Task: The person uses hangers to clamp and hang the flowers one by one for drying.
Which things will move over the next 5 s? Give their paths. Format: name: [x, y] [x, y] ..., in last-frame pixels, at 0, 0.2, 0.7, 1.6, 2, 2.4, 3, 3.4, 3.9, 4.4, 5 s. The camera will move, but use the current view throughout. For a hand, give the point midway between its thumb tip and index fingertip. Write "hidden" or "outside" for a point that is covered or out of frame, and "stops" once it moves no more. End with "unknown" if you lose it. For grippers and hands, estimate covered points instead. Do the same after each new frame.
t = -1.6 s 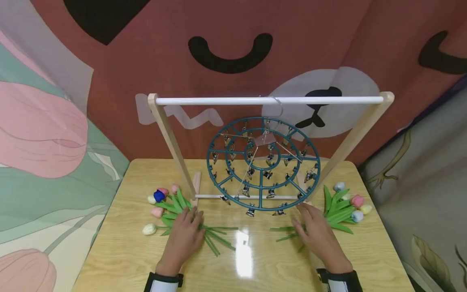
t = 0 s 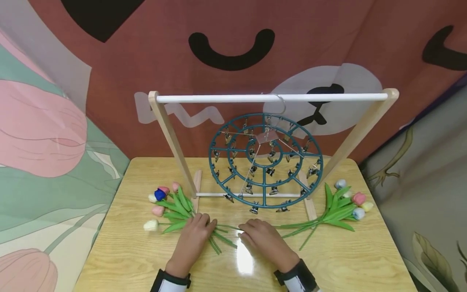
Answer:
white artificial tulip: [180, 225] [184, 221] [189, 223] [210, 221] [214, 213] [209, 209] [207, 208] [210, 209] [217, 207] [226, 204] [232, 204]
left hand: [214, 226] [217, 226] [215, 227] [215, 216] [213, 213] [218, 208] [221, 209] [223, 211] [231, 212] [238, 212] [243, 210]
right hand: [242, 232] [246, 233] [257, 236] [252, 229] [239, 227] [240, 227] [245, 217] [255, 208] [254, 208] [250, 206] [247, 203]

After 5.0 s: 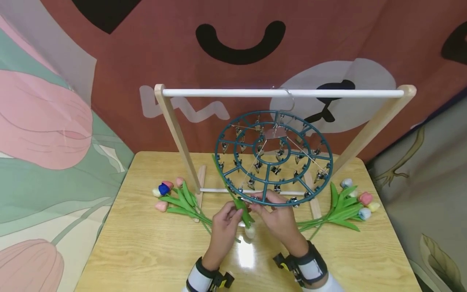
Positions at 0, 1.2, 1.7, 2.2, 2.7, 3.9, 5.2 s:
white artificial tulip: [236, 201] [236, 204] [233, 203] [225, 203] [218, 198] [223, 173] [223, 173]
left hand: [247, 207] [249, 209] [245, 208] [239, 204] [234, 201] [207, 218] [217, 219]
right hand: [252, 202] [250, 201] [249, 206] [271, 215] [290, 212] [310, 214] [262, 224]

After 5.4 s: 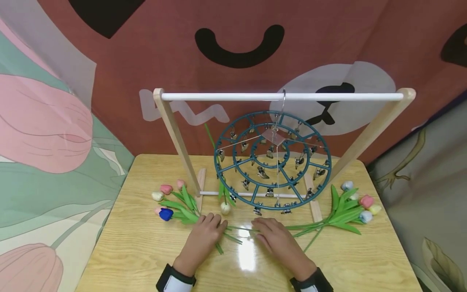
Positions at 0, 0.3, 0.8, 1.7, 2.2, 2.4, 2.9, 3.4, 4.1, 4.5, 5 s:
dark blue artificial flower: [196, 219] [201, 223] [218, 224] [224, 217] [220, 213] [218, 211] [215, 209] [216, 202] [219, 199] stops
left hand: [225, 226] [230, 229] [231, 230] [231, 219] [239, 220] [236, 218] [230, 215] [230, 212] [232, 207] stops
right hand: [256, 231] [261, 236] [267, 237] [255, 234] [252, 231] [248, 223] [232, 203] [224, 184] [223, 189] [228, 189] [233, 194]

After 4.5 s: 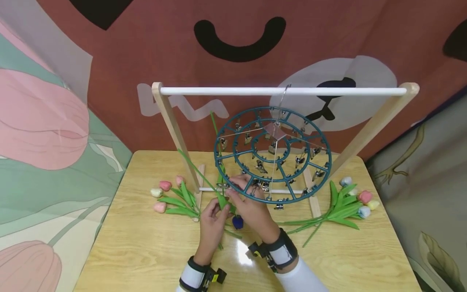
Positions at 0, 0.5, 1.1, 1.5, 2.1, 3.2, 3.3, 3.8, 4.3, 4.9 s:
dark blue artificial flower: [219, 195] [218, 193] [220, 195] [220, 195] [215, 194] [216, 188] [227, 188] stops
left hand: [231, 202] [231, 202] [235, 203] [234, 203] [230, 202] [224, 197] [222, 196] [210, 210] [204, 220] [212, 215]
right hand: [228, 186] [234, 191] [234, 193] [232, 191] [235, 204] [291, 206] [298, 206] [311, 208] [314, 209] [291, 217]

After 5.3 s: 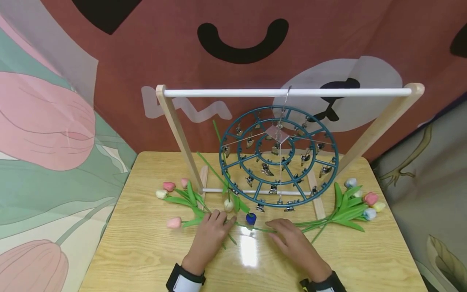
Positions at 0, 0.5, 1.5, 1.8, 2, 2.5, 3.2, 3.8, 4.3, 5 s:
light pink artificial tulip: [203, 222] [216, 225] [234, 218] [238, 212] [238, 212] [239, 209] [241, 206] [248, 206] [251, 209] [252, 209]
left hand: [234, 222] [239, 225] [243, 218] [255, 225] [257, 225] [255, 221] [256, 220] [263, 226] stops
right hand: [271, 230] [277, 232] [257, 241] [261, 239] [262, 237] [279, 212] [273, 211] [273, 211] [271, 212] [268, 210]

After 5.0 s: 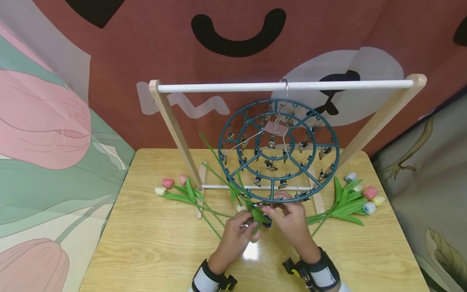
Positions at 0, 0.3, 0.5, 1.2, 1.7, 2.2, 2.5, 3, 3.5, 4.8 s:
light pink artificial tulip: [250, 205] [245, 204] [240, 203] [233, 198] [228, 196] [232, 189] stops
pale pink artificial tulip: [193, 195] [193, 195] [193, 195] [193, 195] [193, 195] [193, 195] [193, 195] [193, 195] [196, 197] [228, 211]
left hand: [262, 221] [257, 219] [255, 218] [247, 217] [243, 211] [225, 203] [213, 210] [209, 213] [213, 212] [240, 214]
right hand: [267, 207] [265, 209] [273, 212] [292, 215] [299, 216] [315, 213] [314, 214] [311, 216] [297, 219] [270, 232]

